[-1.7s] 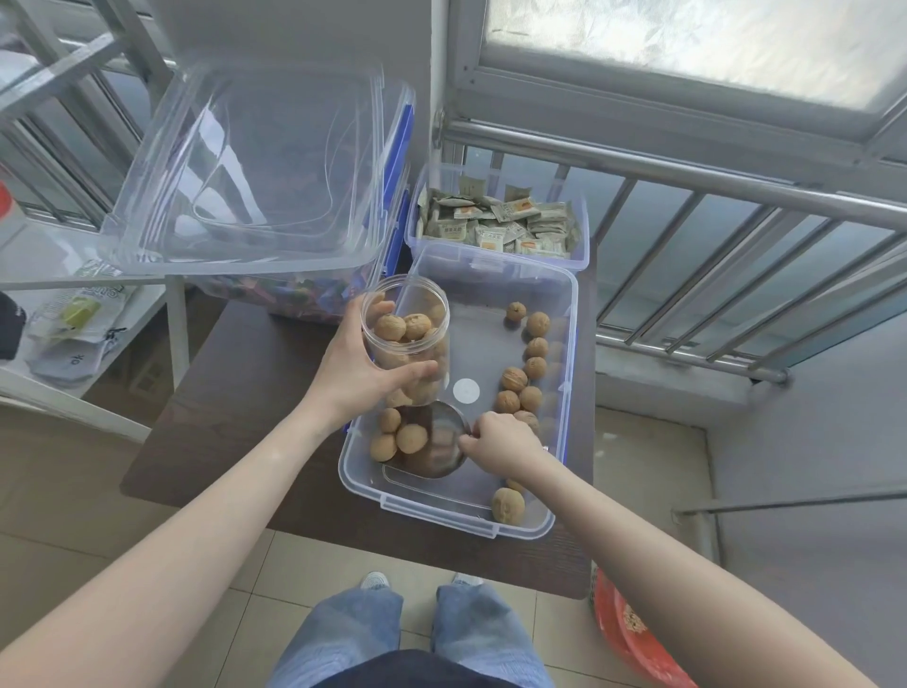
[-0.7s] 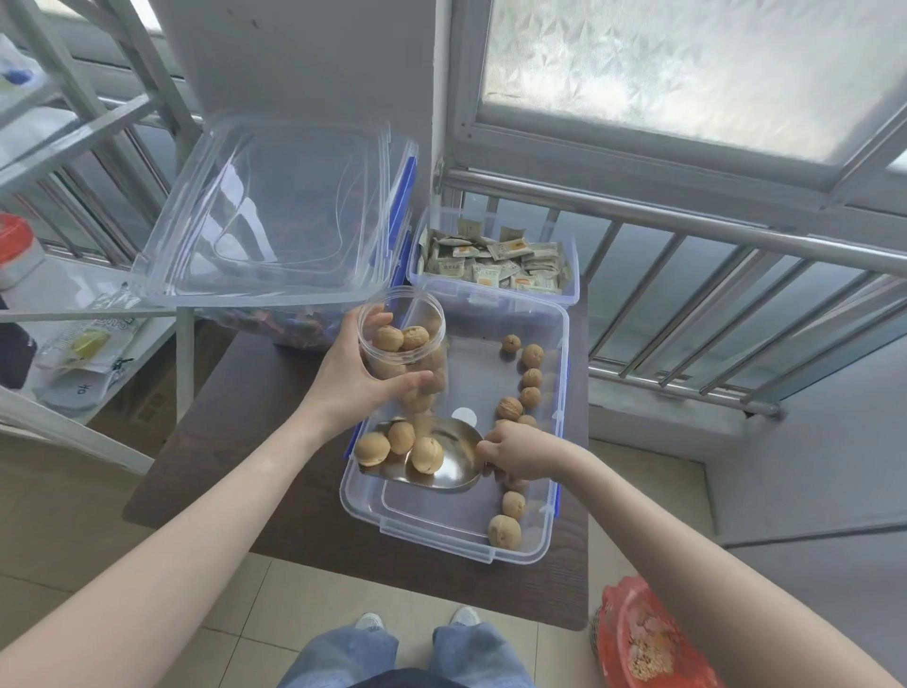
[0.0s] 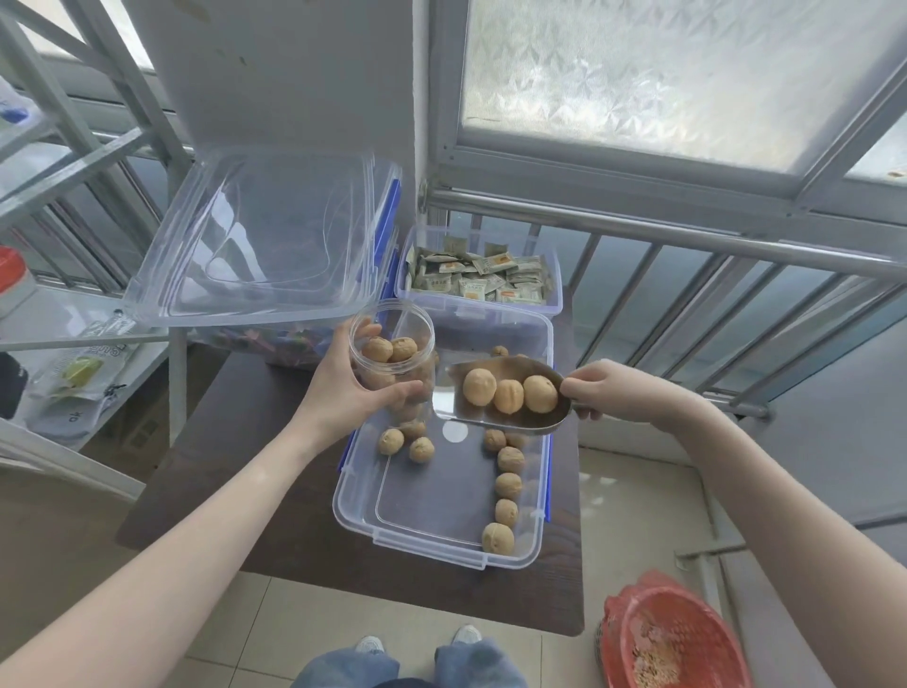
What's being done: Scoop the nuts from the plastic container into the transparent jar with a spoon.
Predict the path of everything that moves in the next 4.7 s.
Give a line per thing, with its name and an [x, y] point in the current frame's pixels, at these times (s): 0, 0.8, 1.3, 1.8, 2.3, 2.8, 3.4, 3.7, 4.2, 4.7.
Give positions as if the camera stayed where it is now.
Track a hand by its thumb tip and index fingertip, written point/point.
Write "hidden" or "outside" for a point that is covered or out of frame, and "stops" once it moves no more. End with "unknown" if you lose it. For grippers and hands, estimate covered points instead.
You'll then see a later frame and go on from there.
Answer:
transparent jar: [395, 360] [417, 371] [422, 376] [402, 334] [395, 376] [327, 379] [320, 385] [318, 385] [316, 388] [323, 384]
metal scoop: [507, 394] [499, 315] [497, 282] [509, 242] [493, 390] [455, 447] [440, 443] [429, 441] [430, 427] [434, 394]
scoopful of three walnuts: [509, 393] [495, 324] [426, 359] [397, 320] [394, 359] [328, 367] [323, 376] [320, 374] [319, 377] [326, 371]
scoopful of three walnuts: [408, 441] [408, 441] [408, 441] [408, 441] [408, 441] [408, 441] [393, 426] [395, 419] [405, 413] [422, 397]
left hand: [422, 390]/[378, 318] [449, 399]/[410, 315] [443, 407]/[412, 328] [433, 372]/[382, 302] [420, 414]/[382, 329] [358, 415]/[312, 335] [347, 420]/[304, 343] [346, 417]/[302, 343] [346, 422]/[301, 345] [354, 418]/[310, 341]
right hand: [561, 386]/[577, 411] [556, 286]/[586, 315] [547, 238]/[554, 245] [574, 222]/[583, 244] [529, 371]/[543, 377] [494, 445]/[498, 436] [477, 446]/[481, 460] [458, 455]/[464, 470] [452, 450]/[462, 450] [462, 425]/[467, 424]

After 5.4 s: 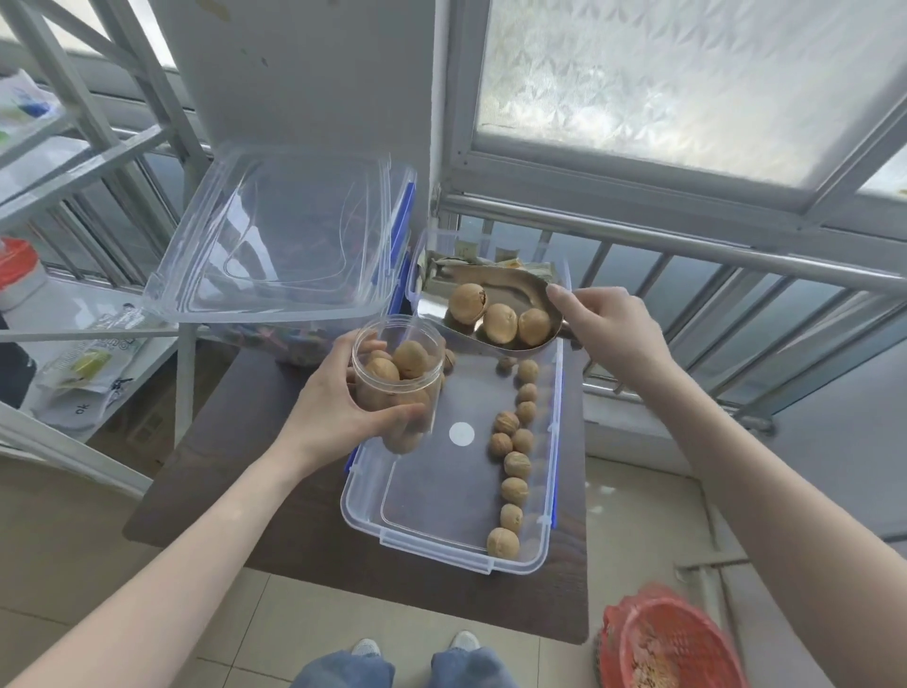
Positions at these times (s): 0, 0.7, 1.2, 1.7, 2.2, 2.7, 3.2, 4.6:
transparent jar: [400, 380] [414, 380] [407, 378] [403, 374] [369, 369] [366, 382] [365, 373] [419, 356]
metal scoop: [499, 305] [519, 298] [518, 285] [506, 252] [475, 386] [455, 391] [447, 390] [513, 286]
scoopful of three walnuts: [499, 319] [437, 332] [412, 349] [406, 333] [368, 338] [371, 352] [370, 343] [419, 322]
scoopful of two walnuts: hidden hidden hidden hidden [419, 371] [419, 371] [419, 371] [548, 296]
left hand: [421, 414]/[385, 332] [438, 410]/[403, 332] [435, 411]/[396, 335] [433, 393]/[394, 327] [395, 400]/[351, 332] [395, 422]/[352, 344] [390, 412]/[352, 338] [448, 384]/[406, 317]
right hand: [550, 282]/[558, 335] [563, 241]/[585, 256] [573, 219]/[601, 237] [566, 211]/[599, 259] [518, 398]/[525, 412] [495, 403]/[499, 410] [480, 411]/[484, 415] [561, 261]/[593, 303]

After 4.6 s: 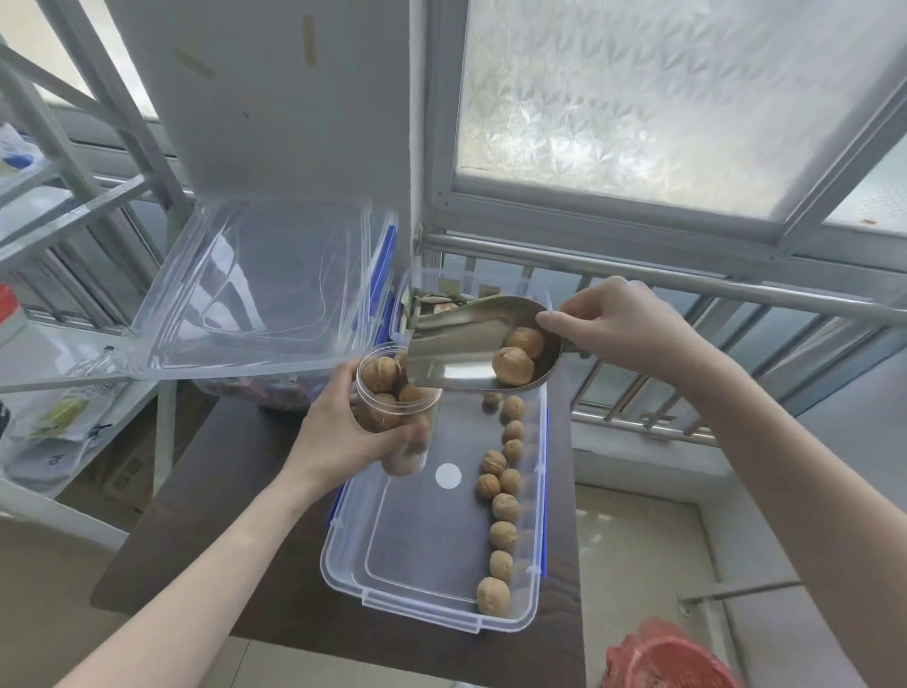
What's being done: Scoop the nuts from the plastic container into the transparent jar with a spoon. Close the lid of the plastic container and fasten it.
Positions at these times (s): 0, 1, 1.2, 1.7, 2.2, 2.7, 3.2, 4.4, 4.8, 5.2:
transparent jar: [398, 406] [396, 404] [396, 402] [401, 402] [410, 418] [407, 421] [356, 416] [254, 460] [262, 467] [262, 467]
metal scoop: [485, 345] [511, 317] [509, 315] [479, 337] [467, 430] stops
scoopful of two walnuts: [519, 356] [403, 373] [402, 373] [407, 382] [415, 401] [412, 407] [359, 402] [259, 464] stops
left hand: [428, 435]/[386, 366] [423, 431]/[382, 364] [423, 428]/[382, 361] [431, 439]/[389, 371] [435, 456]/[395, 387] [430, 458]/[396, 390] [384, 462]/[348, 379] [283, 499]/[241, 435] [214, 430]/[189, 397] [196, 340]/[214, 355]
right hand: [535, 310]/[569, 352] [556, 274]/[588, 306] [555, 277]/[596, 314] [518, 390]/[510, 396] [469, 488]/[465, 480] [472, 480]/[467, 452] [429, 406]/[399, 389] [265, 488]/[265, 434] [302, 438]/[276, 416] [263, 359]/[242, 324]

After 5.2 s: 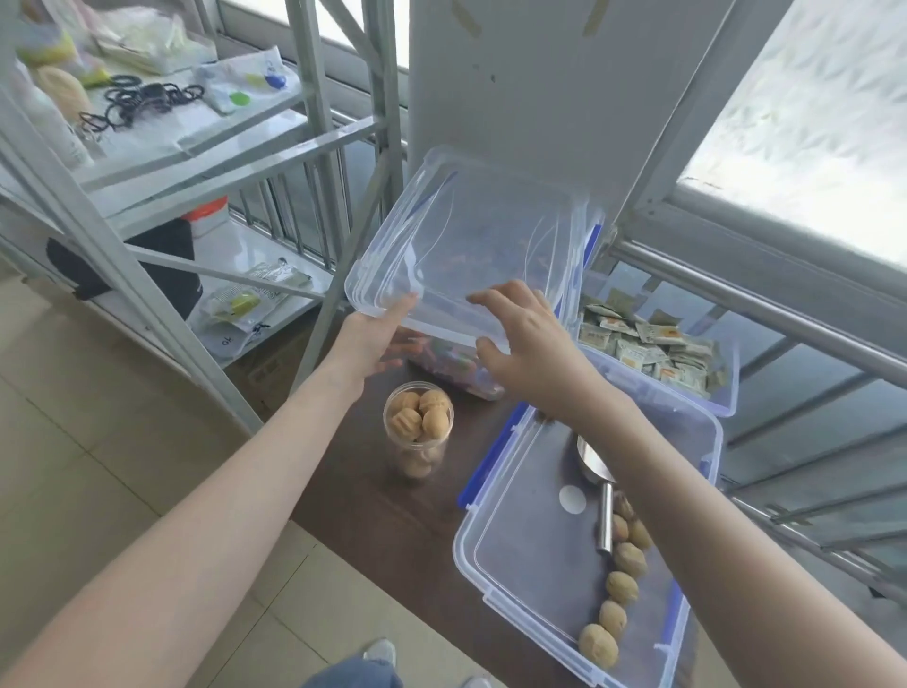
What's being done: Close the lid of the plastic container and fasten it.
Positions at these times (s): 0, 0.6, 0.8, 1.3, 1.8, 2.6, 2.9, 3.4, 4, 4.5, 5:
clear plastic lid: [471, 252] [533, 217] [634, 222] [720, 365] [673, 468] [592, 499] [591, 498] [609, 502] stops
left hand: [416, 295]/[419, 311] [513, 259]/[485, 209] [604, 301]/[606, 230] [748, 469]/[793, 405] [614, 398]/[583, 362] [556, 433]/[531, 398] [553, 437]/[522, 399] [541, 430]/[525, 419] [541, 435]/[510, 410] [547, 435]/[506, 447] [562, 446]/[520, 420]
right hand: [481, 336]/[466, 294] [592, 245]/[591, 217] [705, 200]/[687, 182] [860, 333]/[780, 326] [825, 505]/[764, 451] [687, 533]/[698, 526] [689, 531]/[719, 522] [704, 518]/[728, 503] [696, 521]/[722, 507] [692, 521]/[737, 544] [696, 520]/[723, 520]

